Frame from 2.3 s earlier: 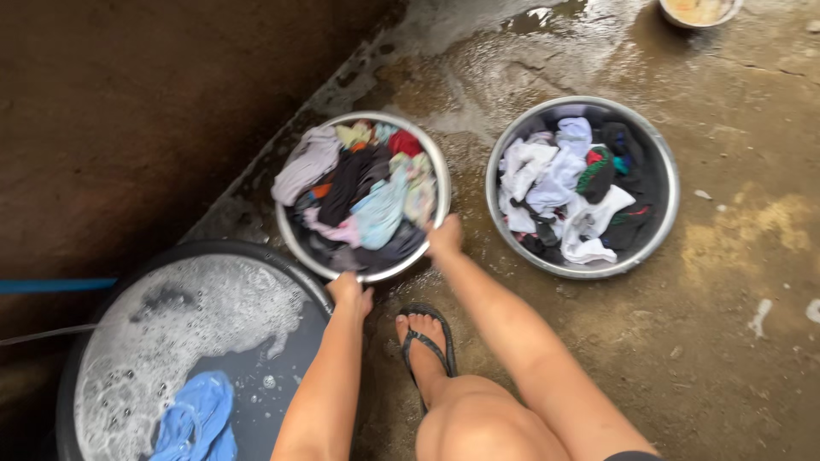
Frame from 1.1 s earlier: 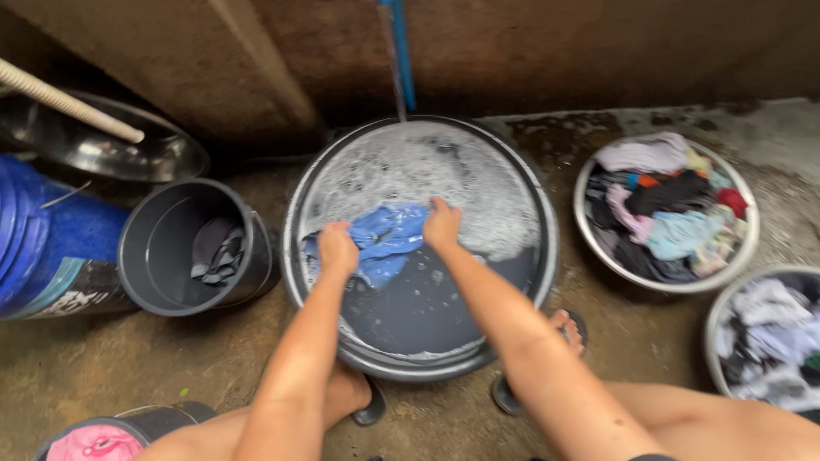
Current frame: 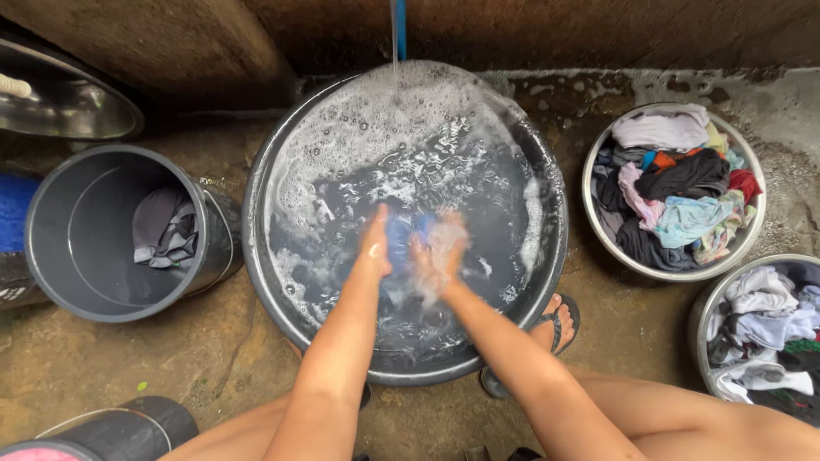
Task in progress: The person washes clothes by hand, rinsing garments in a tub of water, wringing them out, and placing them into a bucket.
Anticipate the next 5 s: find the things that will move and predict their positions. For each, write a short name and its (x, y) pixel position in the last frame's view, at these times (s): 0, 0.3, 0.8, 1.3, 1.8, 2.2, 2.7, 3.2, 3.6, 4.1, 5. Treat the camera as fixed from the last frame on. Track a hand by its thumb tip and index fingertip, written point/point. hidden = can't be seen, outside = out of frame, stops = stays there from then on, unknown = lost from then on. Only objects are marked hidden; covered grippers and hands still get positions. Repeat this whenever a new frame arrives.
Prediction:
blue garment: (405, 241) (419, 261) (390, 244) (404, 260) (389, 232) (389, 263) (394, 259) (400, 225) (399, 259) (406, 251) (398, 243)
left hand: (384, 220)/(396, 223) (400, 218)/(415, 227) (367, 236)/(362, 237) (390, 230)/(401, 231) (357, 251)/(364, 245) (379, 237)/(382, 247) (384, 265)/(387, 229) (362, 241)/(351, 217) (344, 236)/(336, 237) (362, 234)/(371, 240) (392, 232)/(400, 230)
right hand: (415, 237)/(419, 228) (413, 196)/(415, 213) (396, 231)/(401, 216) (404, 206)/(409, 202) (385, 244)/(395, 235) (402, 268)/(391, 260) (405, 251)/(398, 236) (420, 236)/(434, 226) (444, 231)/(446, 235) (434, 240)/(439, 227) (399, 242)/(405, 246)

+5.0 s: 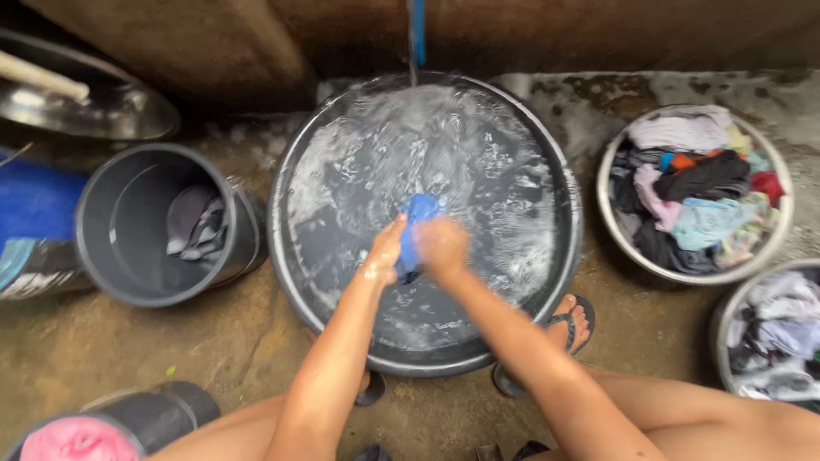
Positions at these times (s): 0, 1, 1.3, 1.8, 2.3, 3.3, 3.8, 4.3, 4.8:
steel basin of colorful clothes: (694, 195) (694, 195) (694, 195) (694, 195) (694, 195) (694, 195) (694, 195) (694, 195) (694, 167)
blue garment: (416, 230) (438, 226) (452, 247) (414, 239) (429, 262) (135, 208) (169, 262) (194, 238) (194, 238)
left hand: (411, 219)/(418, 218) (432, 230)/(409, 207) (472, 285)/(470, 245) (380, 210)/(402, 207) (464, 230)/(446, 251) (72, 242)/(110, 214) (180, 274)/(166, 274) (374, 205)/(369, 186) (582, 208)/(590, 195)
right hand: (418, 228)/(423, 233) (465, 208)/(465, 214) (471, 198)/(432, 212) (428, 201)/(436, 223) (387, 321)/(391, 317) (168, 176)/(168, 163) (207, 264)/(193, 260) (388, 208)/(381, 192) (591, 201)/(608, 177)

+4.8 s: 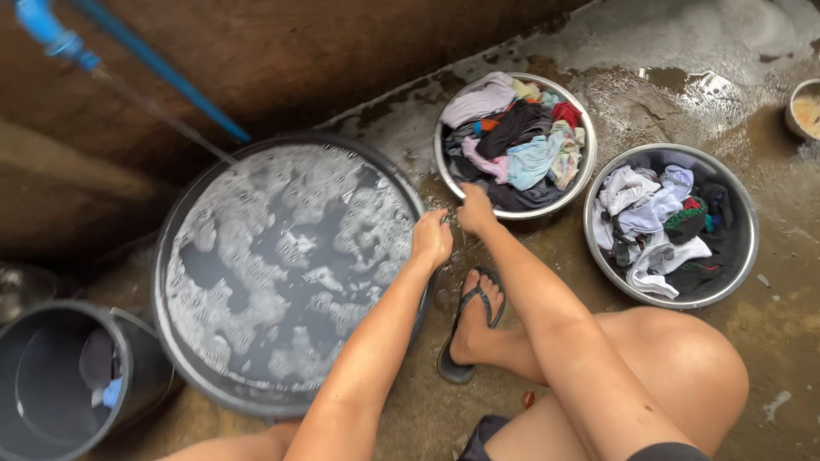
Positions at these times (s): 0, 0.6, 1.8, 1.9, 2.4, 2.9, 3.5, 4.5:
steel basin of colorful clothes: (515, 146) (509, 160) (498, 168) stops
pale lavender-white garment: (478, 99) (478, 99) (307, 280) (303, 292) (333, 333) (310, 294) (321, 308) (326, 314)
left hand: (443, 223)/(445, 210) (439, 217)/(436, 203) (297, 314)/(275, 300) (334, 325)/(306, 297) (336, 336)/(327, 322) (314, 317)/(307, 314) (326, 295)/(327, 291) (312, 297)/(328, 293)
right hand: (462, 208)/(463, 183) (455, 215)/(456, 209) (347, 250)/(343, 239) (341, 255)/(334, 235) (337, 325)/(326, 314) (331, 251)/(342, 232) (297, 287)/(300, 267) (304, 296)/(311, 288)

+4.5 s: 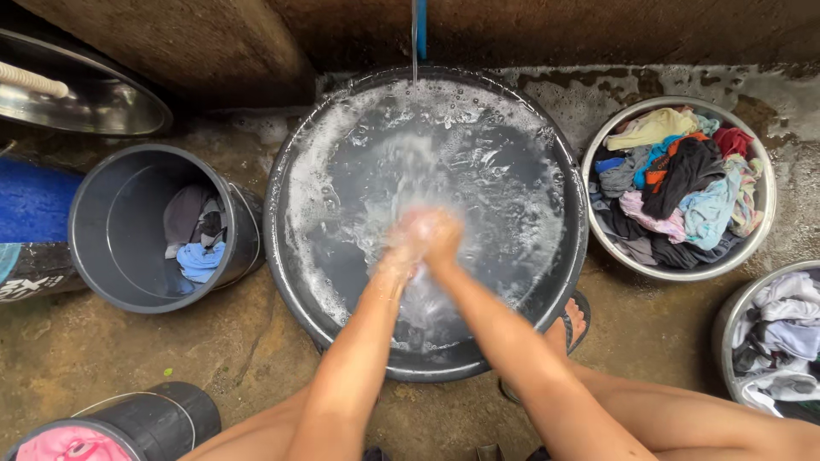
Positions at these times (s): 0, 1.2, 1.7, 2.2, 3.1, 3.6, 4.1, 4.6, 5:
pale lavender-white garment: (416, 243) (424, 236) (407, 227) (425, 249) (430, 230) (405, 243) (348, 236) (301, 230) (128, 171)
left hand: (412, 220)/(424, 223) (417, 217)/(432, 227) (416, 245)/(386, 232) (438, 277)/(396, 223) (438, 251)/(420, 239) (411, 203)/(421, 210) (445, 255)/(435, 258) (252, 223)/(290, 228) (113, 206)/(122, 201)
right hand: (413, 217)/(420, 212) (408, 215)/(413, 211) (430, 226)/(442, 207) (446, 202)/(444, 221) (455, 193)/(431, 183) (376, 293)/(392, 289) (394, 330)/(382, 316) (297, 248)/(305, 211) (124, 240)/(68, 219)

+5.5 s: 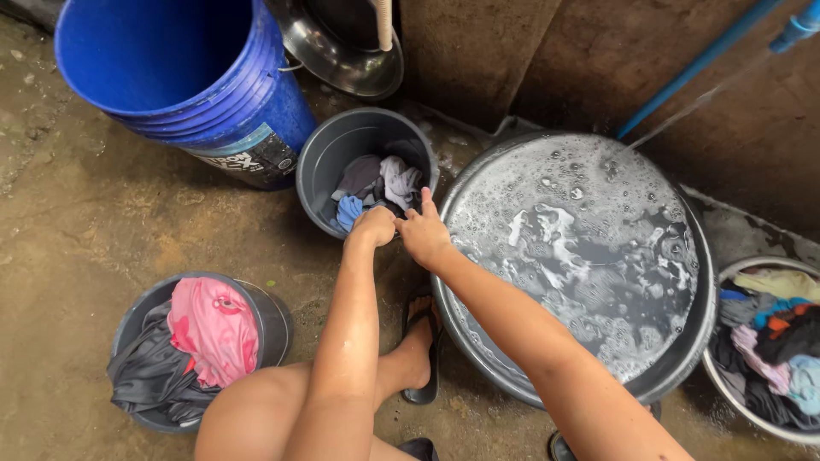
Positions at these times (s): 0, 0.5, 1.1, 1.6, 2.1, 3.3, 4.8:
black garment with orange trim: (792, 333) (792, 333) (792, 333) (761, 288) (563, 309) (552, 299) (550, 296)
left hand: (387, 222)/(392, 221) (586, 238)/(592, 216) (730, 345)/(746, 338) (746, 255)/(756, 244) (565, 283)/(564, 258) (512, 303)/(522, 275) (542, 250)/(546, 256)
right hand: (411, 234)/(396, 217) (583, 253)/(600, 222) (711, 342)/(738, 339) outside (619, 288)/(625, 278) (593, 301)/(599, 290) (572, 289)/(577, 292)

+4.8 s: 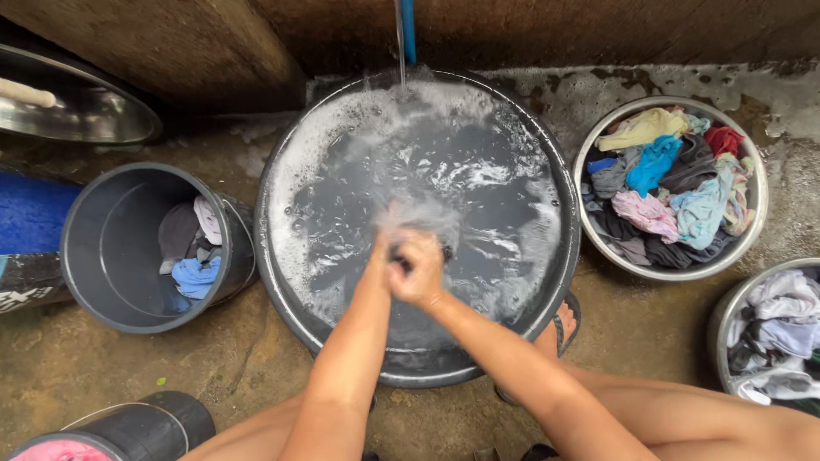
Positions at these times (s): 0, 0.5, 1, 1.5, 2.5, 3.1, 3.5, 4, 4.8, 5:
black garment with orange trim: (407, 256) (410, 257) (401, 251) (395, 210) (402, 225) (413, 260) (410, 251) (437, 254) (404, 260) hidden
left hand: (390, 209)/(401, 209) (373, 217)/(398, 221) (380, 241)/(375, 240) (392, 250)/(378, 222) (344, 218)/(345, 224) (412, 281)/(389, 248) (431, 291)/(399, 234) (467, 333)/(473, 303) (427, 237)/(423, 248) (449, 249)/(430, 255)
right hand: (400, 252)/(405, 254) (414, 204)/(426, 211) (418, 261)/(423, 258) (414, 216)/(421, 195) (467, 178)/(474, 180) (421, 250)/(425, 233) (415, 228)/(418, 225) (459, 219)/(426, 230) (362, 342)/(362, 346) (373, 331)/(368, 331)

